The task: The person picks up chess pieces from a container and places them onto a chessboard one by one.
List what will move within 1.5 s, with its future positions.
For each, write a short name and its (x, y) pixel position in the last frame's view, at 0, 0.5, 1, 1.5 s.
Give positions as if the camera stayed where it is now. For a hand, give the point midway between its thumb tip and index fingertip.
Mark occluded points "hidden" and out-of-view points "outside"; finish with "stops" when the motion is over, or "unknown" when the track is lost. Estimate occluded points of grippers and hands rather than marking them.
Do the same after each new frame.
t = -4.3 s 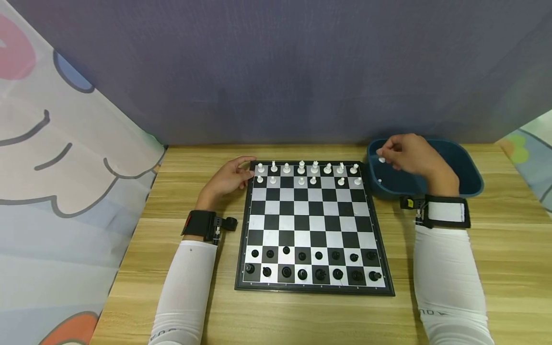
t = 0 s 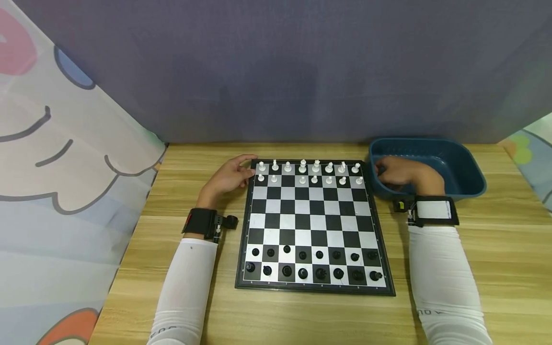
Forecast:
white pawn: hidden (378, 170) (381, 165) (372, 154)
right hand: (381, 181) (383, 177) (386, 164) (377, 152)

